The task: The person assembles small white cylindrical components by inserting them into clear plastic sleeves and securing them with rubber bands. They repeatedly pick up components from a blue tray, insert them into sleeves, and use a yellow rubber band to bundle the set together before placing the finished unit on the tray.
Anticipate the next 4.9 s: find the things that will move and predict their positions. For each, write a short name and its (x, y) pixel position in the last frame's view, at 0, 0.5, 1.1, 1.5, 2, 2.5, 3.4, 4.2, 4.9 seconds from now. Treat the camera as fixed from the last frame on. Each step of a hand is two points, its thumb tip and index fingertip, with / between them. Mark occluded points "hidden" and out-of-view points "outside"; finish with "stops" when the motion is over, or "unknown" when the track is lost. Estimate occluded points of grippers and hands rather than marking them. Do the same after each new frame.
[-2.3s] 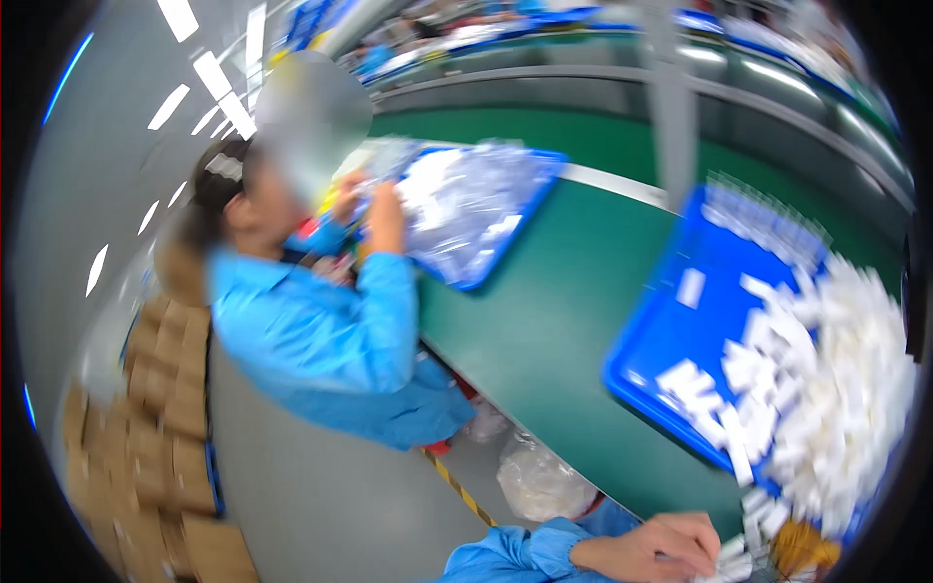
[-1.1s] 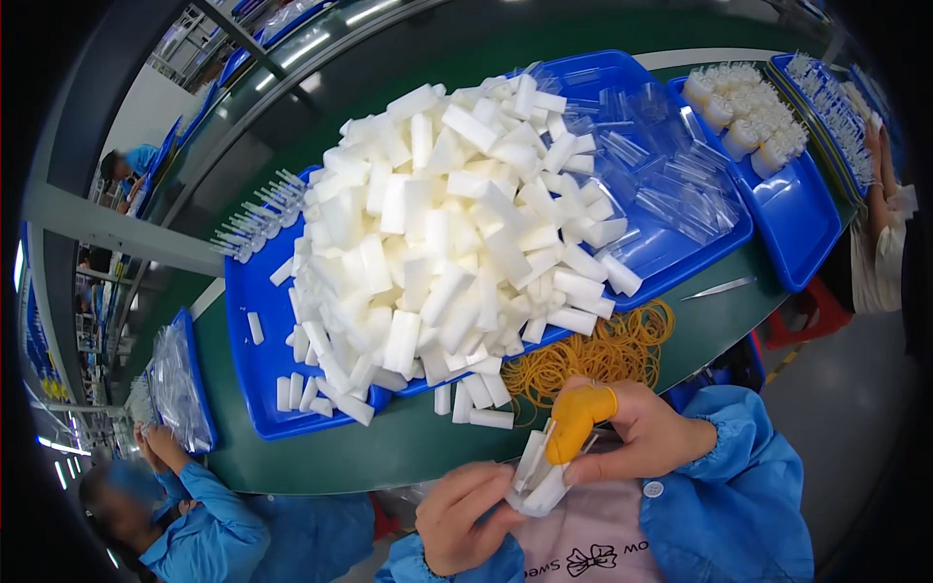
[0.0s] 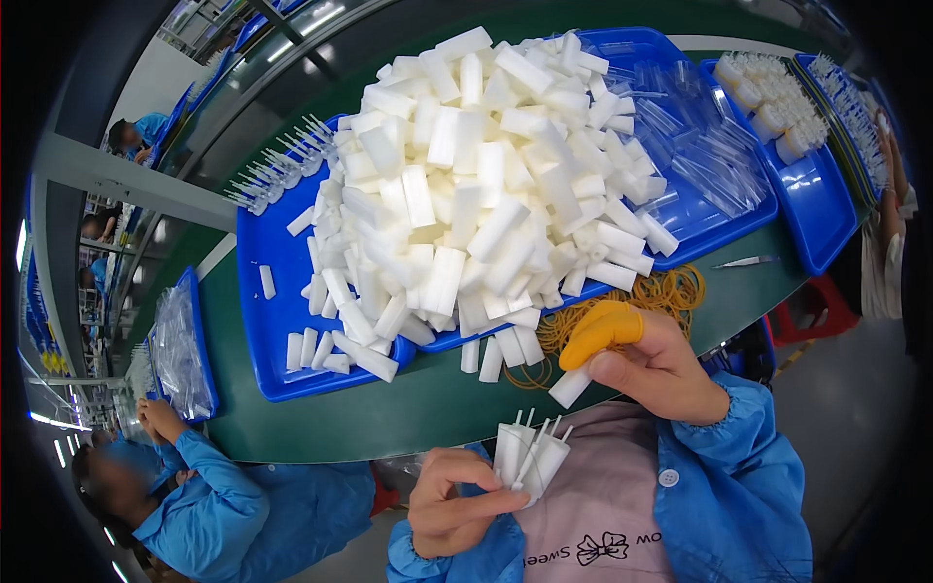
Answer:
white pronged plastic holder with foam inserts: (528, 463) (542, 456) (558, 448) (550, 428) (558, 422) (534, 413) (526, 391) (540, 408) (553, 388)
white foam piece: (571, 385) (572, 446) (568, 451) hidden hidden hidden hidden hidden hidden
clear plastic sleeve: hidden hidden hidden hidden hidden hidden (696, 210) (627, 406) (621, 368)
left hand: (506, 501)/(520, 493) (516, 498)/(541, 485) (544, 476)/(557, 424) (548, 464)/(506, 387) (556, 459)/(520, 385) (566, 457)/(504, 351) (511, 434)/(499, 355) (536, 437)/(511, 384) (564, 422)/(528, 365)
right hand: (592, 366)/(572, 359) (593, 423)/(586, 400) (567, 436)/(563, 404) (565, 479)/(546, 379) (568, 464)/(553, 374) (565, 454)/(539, 413) (719, 226)/(714, 185) (644, 417)/(651, 370) (636, 393)/(652, 319)

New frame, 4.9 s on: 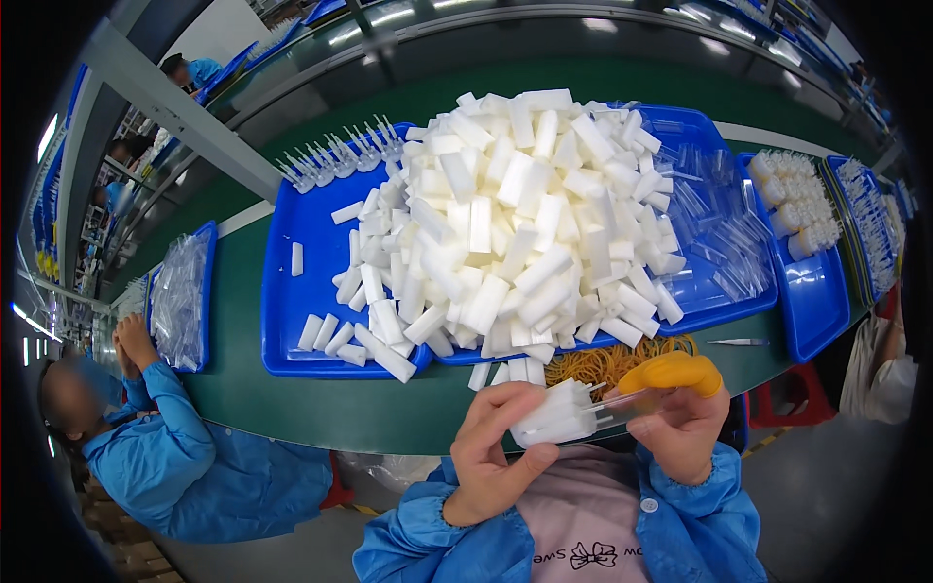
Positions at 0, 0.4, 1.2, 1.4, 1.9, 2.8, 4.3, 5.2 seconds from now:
white pronged plastic holder with foam inserts: (555, 417) (551, 422) (545, 431) (552, 420) (560, 418) (547, 435) (529, 427) (551, 406)
clear plastic sleeve: (618, 408) (612, 414) (605, 419) (606, 416) (614, 416) (601, 424) (587, 413) (614, 405)
left hand: (558, 448)/(538, 393) (554, 448)/(540, 409) (548, 452)/(543, 420) (556, 446)/(533, 396) (535, 453)/(523, 406) (551, 454)/(542, 435) (527, 447)/(544, 434) (538, 439)/(521, 391)
right hand: (627, 432)/(652, 372) (618, 440)/(647, 384) (607, 439)/(622, 385) (612, 435)/(631, 378) (639, 420)/(645, 384) (624, 422)/(620, 391) (618, 401)/(604, 379) (636, 410)/(646, 376)

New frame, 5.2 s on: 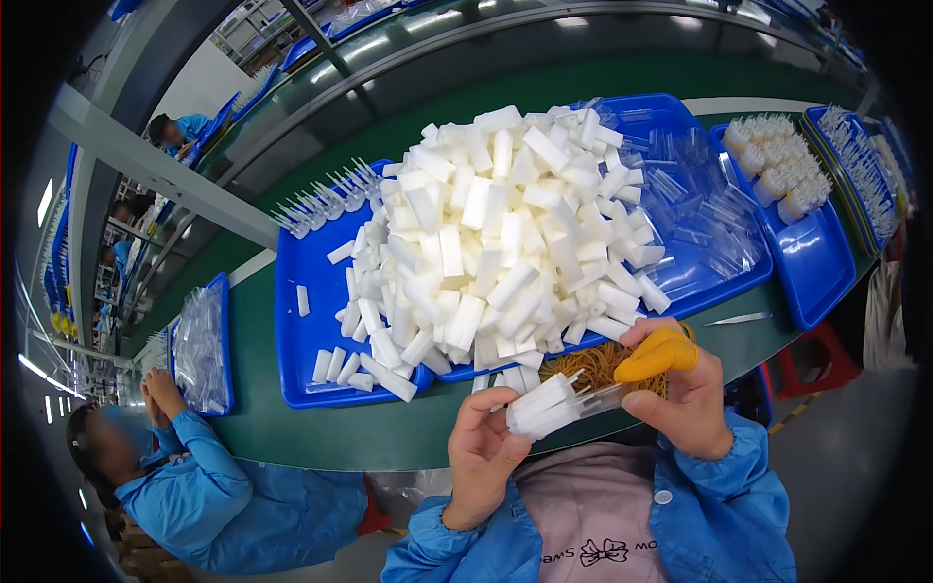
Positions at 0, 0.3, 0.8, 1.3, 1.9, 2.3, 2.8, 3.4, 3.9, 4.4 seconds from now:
white pronged plastic holder with foam inserts: (544, 408) (543, 412) (538, 414) (536, 415) (523, 422) (525, 407) (534, 424) (550, 450) (570, 433) (583, 424)
clear plastic sleeve: (601, 401) (602, 403) (592, 400) (589, 402) (569, 407) (580, 398) (581, 412) (567, 466) (583, 449) (593, 441)
left hand: (533, 440)/(515, 397) (531, 442)/(508, 399) (529, 446)/(542, 419) (531, 445)/(534, 423) (523, 449)/(531, 427) (517, 441)/(483, 394) (521, 459)/(495, 412) (542, 496)/(513, 450) (550, 469)/(528, 426) (561, 458)/(542, 417)
right hand: (623, 403)/(629, 369) (625, 403)/(623, 370) (616, 396)/(612, 367) (610, 395)/(605, 367) (596, 385)/(580, 363) (604, 394)/(595, 365) (606, 415)/(600, 381) (598, 469)/(601, 451) (642, 425)/(640, 379) (663, 272)/(667, 251)

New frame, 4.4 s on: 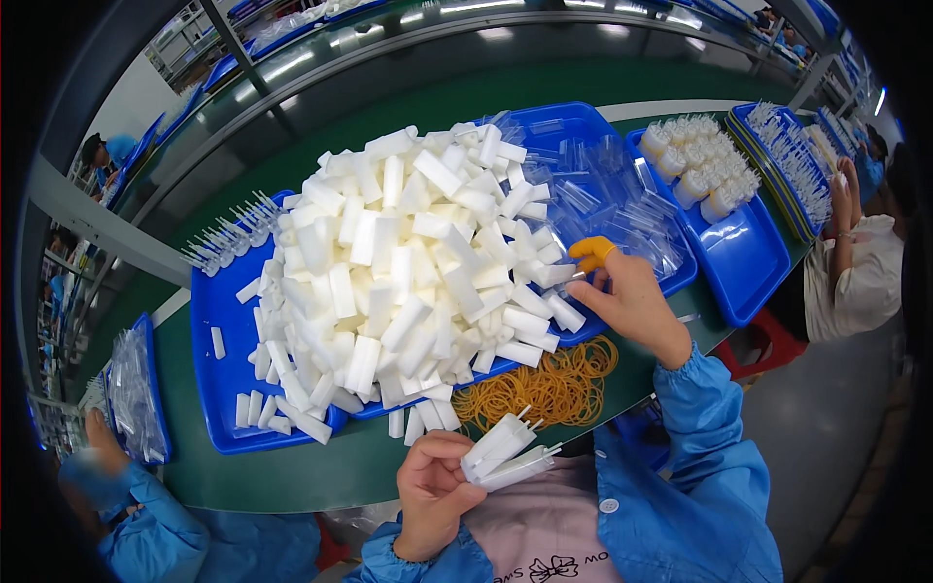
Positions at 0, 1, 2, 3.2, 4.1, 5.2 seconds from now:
white pronged plastic holder with foam inserts: (504, 453) (517, 450) (532, 454) (509, 438) (516, 455) (508, 447)
clear plastic sleeve: hidden (572, 408) (568, 418) (555, 428) (530, 467) hidden
left hand: (487, 489)/(460, 450) (512, 497)/(483, 441) (524, 500)/(516, 454) (505, 482)/(475, 452) (506, 499)/(479, 453) (487, 485)/(466, 439)
right hand: (577, 288)/(580, 266) (603, 394)/(598, 358) (588, 416)/(582, 380) (579, 412)/(576, 379) (556, 473)/(563, 443) (608, 253)/(607, 234)

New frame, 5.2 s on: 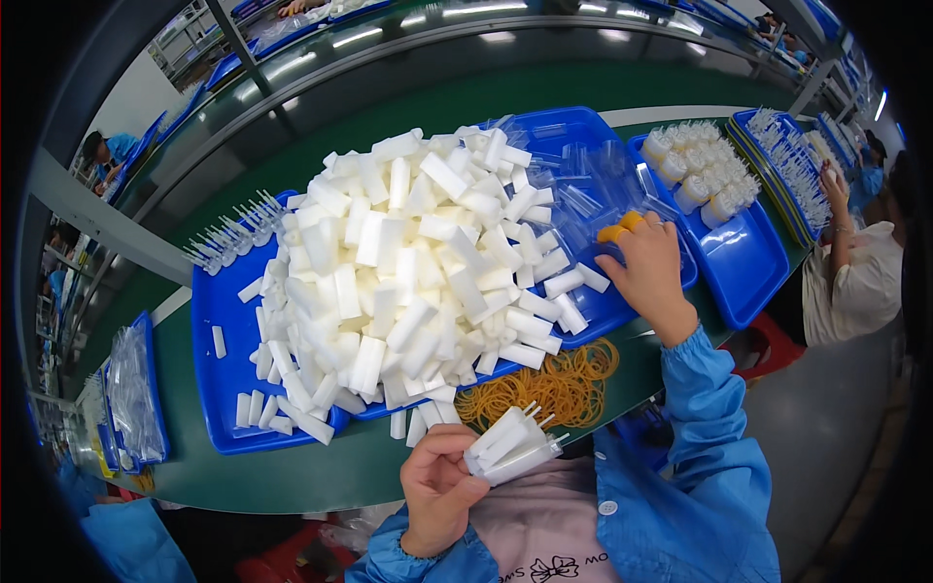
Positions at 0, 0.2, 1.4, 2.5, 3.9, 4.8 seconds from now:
right hand: (608, 257)/(607, 238) (610, 255)/(609, 236) (580, 389)/(580, 382) (576, 411)/(575, 374) (627, 248)/(631, 229) (611, 385)/(601, 347)

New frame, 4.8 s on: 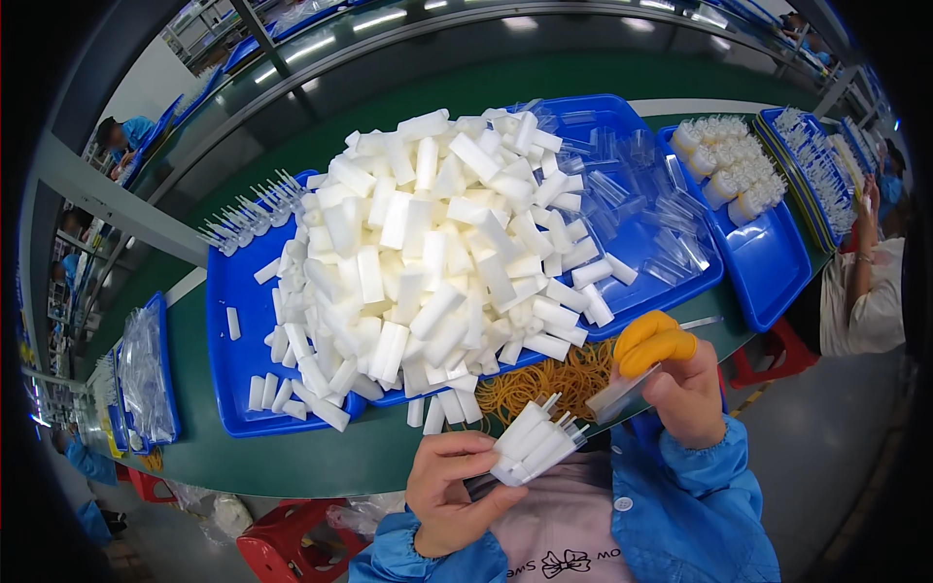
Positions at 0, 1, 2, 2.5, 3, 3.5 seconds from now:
white pronged plastic holder with foam inserts: (534, 445) (552, 445) (542, 441) (528, 433) (533, 432) (543, 434)
clear plastic sleeve: (621, 394) (576, 430) (555, 436) hidden hidden hidden
clear plastic sleeve: hidden hidden hidden hidden (648, 370) (605, 395)
left hand: (526, 487)/(490, 455) (543, 483)/(532, 444) (531, 480)/(504, 435) (512, 477)/(483, 431) (517, 476)/(488, 429) (536, 480)/(499, 443)
right hand: (638, 383)/(630, 343) (597, 426)/(599, 385) (576, 459)/(581, 433) (656, 225)/(659, 208) (659, 371)/(658, 320) (620, 395)/(623, 345)

